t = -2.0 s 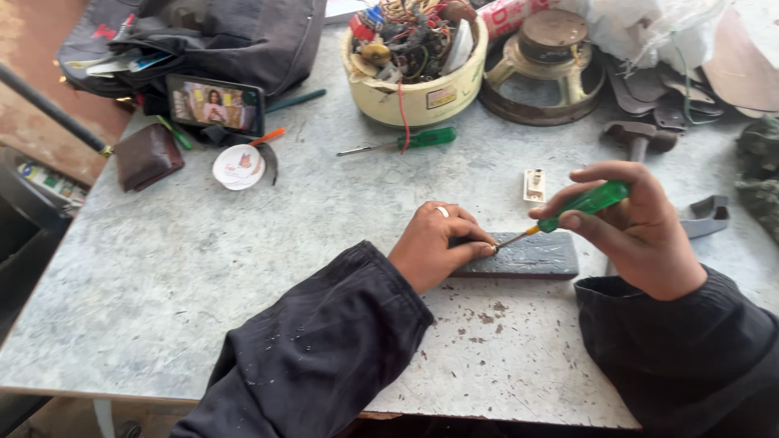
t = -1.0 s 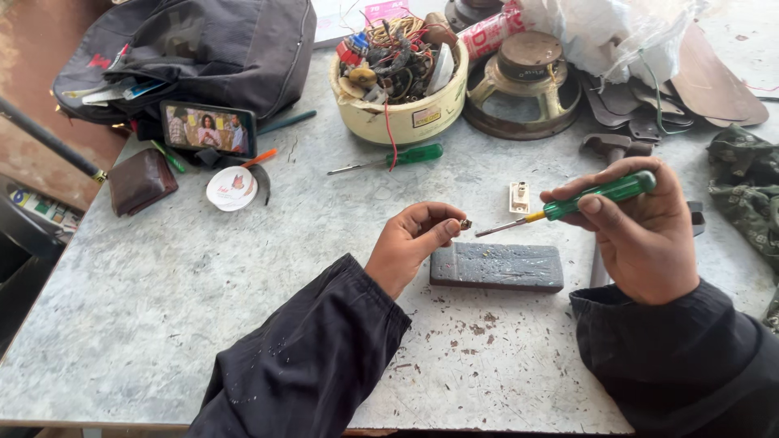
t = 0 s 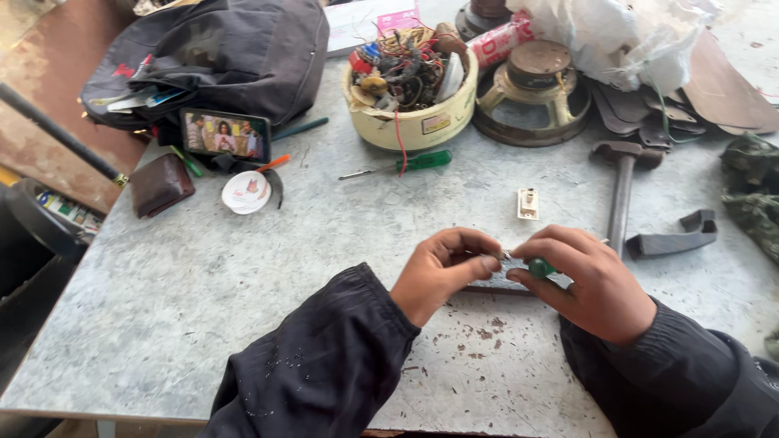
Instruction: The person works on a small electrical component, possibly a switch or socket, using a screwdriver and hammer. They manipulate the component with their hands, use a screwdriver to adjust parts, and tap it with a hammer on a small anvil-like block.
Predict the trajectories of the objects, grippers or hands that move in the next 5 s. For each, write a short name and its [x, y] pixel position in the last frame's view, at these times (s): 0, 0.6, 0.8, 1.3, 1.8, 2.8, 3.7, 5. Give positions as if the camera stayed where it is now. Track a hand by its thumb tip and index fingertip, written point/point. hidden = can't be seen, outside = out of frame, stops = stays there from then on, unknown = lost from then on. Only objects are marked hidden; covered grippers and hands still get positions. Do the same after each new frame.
green screwdriver with yellow collar: [548, 263] [536, 233] [543, 226] stops
claw hammer: [621, 201] [621, 201] [621, 201] [618, 210] [617, 199] [587, 270] [591, 276] [633, 276]
small metal switch part: [504, 255] [491, 267] [487, 270] [483, 272] [481, 271] [484, 275] stops
left hand: [488, 263]/[495, 249] [488, 274]/[482, 264] [481, 274]/[480, 263] [477, 275]/[474, 267] [476, 279]/[476, 268] stops
right hand: [515, 282]/[518, 256] [527, 257]/[515, 219] [572, 215]/[585, 176] [617, 195]/[643, 157] [664, 189]/[656, 134] [550, 284]/[529, 243] [554, 290]/[528, 248] [558, 284]/[538, 251]

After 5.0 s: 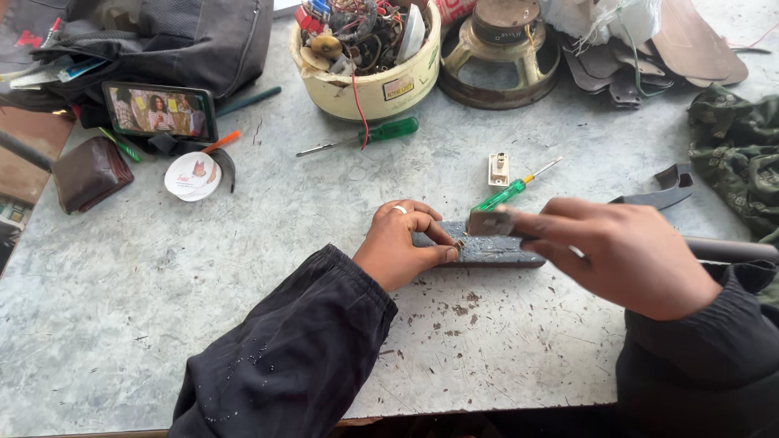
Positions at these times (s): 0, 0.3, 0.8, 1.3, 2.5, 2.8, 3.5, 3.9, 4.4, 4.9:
claw hammer: [602, 236] [608, 242] [606, 247] [627, 247] [621, 177] stops
small metal switch part: [459, 246] [462, 247] [460, 248] [459, 249] [462, 229] [459, 224] [476, 243] stops
left hand: [451, 257]/[446, 247] [454, 256]/[447, 247] [453, 257]/[445, 253] [455, 256]/[447, 249] [450, 240]/[459, 221] [447, 230]/[457, 216] [467, 251]/[467, 234] [464, 242]/[467, 233] stops
right hand: [529, 251]/[508, 219] [533, 252]/[508, 220] [536, 262]/[508, 222] [537, 252]/[498, 213] [517, 217]/[491, 198] [514, 214]/[491, 194] [495, 258]/[483, 233] [496, 254]/[482, 234] [492, 257]/[483, 239] [489, 258]/[483, 234]

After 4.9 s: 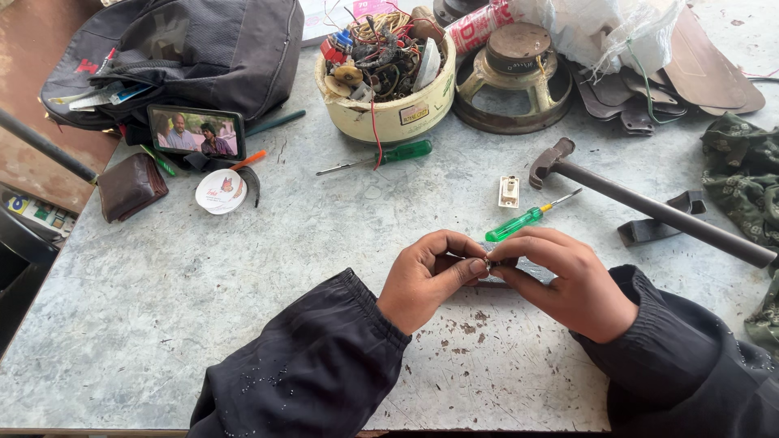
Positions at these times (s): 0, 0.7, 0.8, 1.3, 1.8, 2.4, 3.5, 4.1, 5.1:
small metal switch part: [489, 264] [492, 268] [492, 270] [489, 273] [490, 280] [493, 279] [501, 298] [501, 304] [496, 284]
left hand: [475, 263]/[481, 252] [479, 268]/[488, 261] [479, 267]/[489, 264] [482, 271]/[484, 269] [484, 275]/[484, 281] [486, 275]/[487, 281] [487, 315]/[483, 286] [494, 322]/[499, 295] [493, 299]/[492, 270]
right hand: [499, 277]/[494, 253] [498, 286]/[500, 264] [500, 287]/[498, 266] [503, 290]/[494, 273] [503, 299]/[494, 278] [508, 297]/[501, 280] [518, 288]/[500, 294] [514, 300]/[495, 299] [512, 298]/[509, 284]

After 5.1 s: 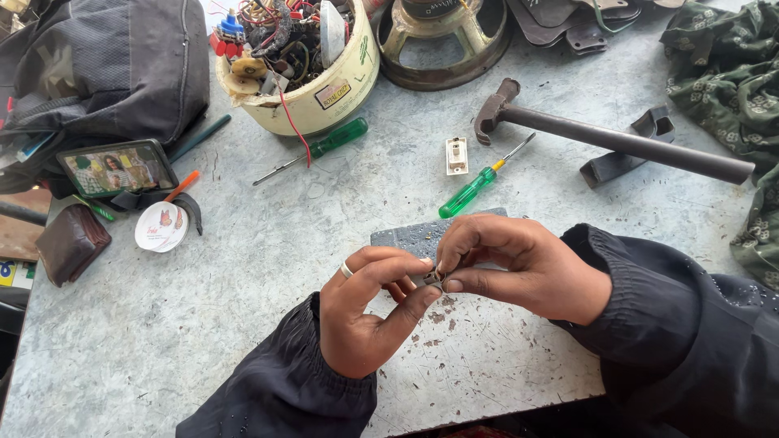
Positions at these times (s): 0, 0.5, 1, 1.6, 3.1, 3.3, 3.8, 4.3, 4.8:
small metal switch part: [435, 279] [435, 272] [436, 266] [420, 255] [394, 252] [394, 252] [392, 248] [390, 247] [379, 234]
left hand: [435, 296]/[425, 266] [431, 288]/[426, 264] [429, 282]/[423, 261] [417, 262]/[412, 251] [399, 266]/[396, 243] [397, 263]/[394, 246] [379, 247]/[383, 238] [393, 256]/[389, 245] [380, 235]/[377, 233]
right hand: [456, 289]/[450, 275] [452, 284]/[448, 269] [451, 278]/[437, 256] [462, 251]/[440, 233] unknown

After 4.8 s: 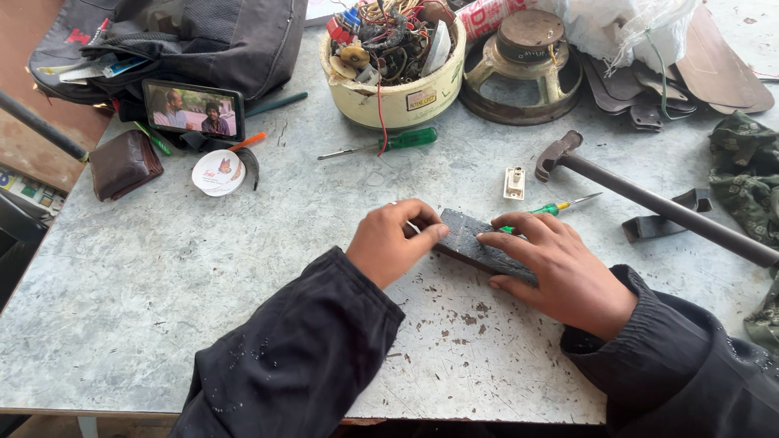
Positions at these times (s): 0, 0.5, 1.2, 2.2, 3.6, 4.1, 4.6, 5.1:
claw hammer: [654, 202] [654, 202] [651, 196] [547, 259] [556, 237] [534, 263] [647, 202] [645, 205]
small metal switch part: [443, 227] [438, 224] [440, 227] [440, 235] [443, 233] [439, 232] [437, 219] [465, 229]
white switch housing: [514, 183] [514, 183] [514, 183] [514, 183] [514, 183] [514, 183] [532, 147] [513, 138]
left hand: [446, 228]/[438, 227] [434, 220]/[431, 215] [431, 235]/[435, 222] [432, 239]/[439, 226] [430, 238]/[434, 227] [430, 236]/[435, 225] [431, 221]/[431, 216] [445, 224]/[454, 225]
right hand: [493, 285]/[480, 235] [508, 282]/[482, 236] [599, 184]/[602, 155] [508, 256]/[481, 211] [530, 241]/[505, 195] [504, 255]/[477, 216] [587, 180]/[580, 150] [515, 233]/[509, 203]

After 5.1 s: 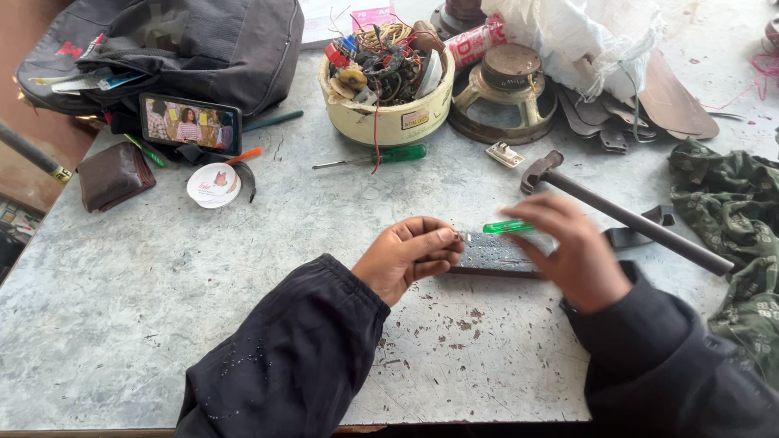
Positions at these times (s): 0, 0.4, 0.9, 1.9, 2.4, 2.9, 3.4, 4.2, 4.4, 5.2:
small metal switch part: [463, 237] [474, 258] [473, 257] [476, 258] [490, 266] [505, 267] [505, 270] [484, 267] [486, 269] [501, 280]
left hand: [444, 233]/[451, 233] [463, 263]/[465, 253] [454, 246]/[455, 246] [454, 251]/[459, 261] [472, 270]/[484, 267] [481, 285]/[497, 270] [481, 288]/[497, 271] [469, 263]/[479, 268] [470, 268]/[480, 271] [481, 280]/[493, 280]
right hand: [508, 241]/[502, 212] [481, 271]/[478, 252] [487, 271]/[484, 254] [488, 272]/[482, 247] [498, 277]/[497, 260] [505, 274]/[513, 266] [506, 276]/[512, 272] [492, 278]/[494, 259] [497, 276]/[498, 262] [507, 266]/[514, 258]

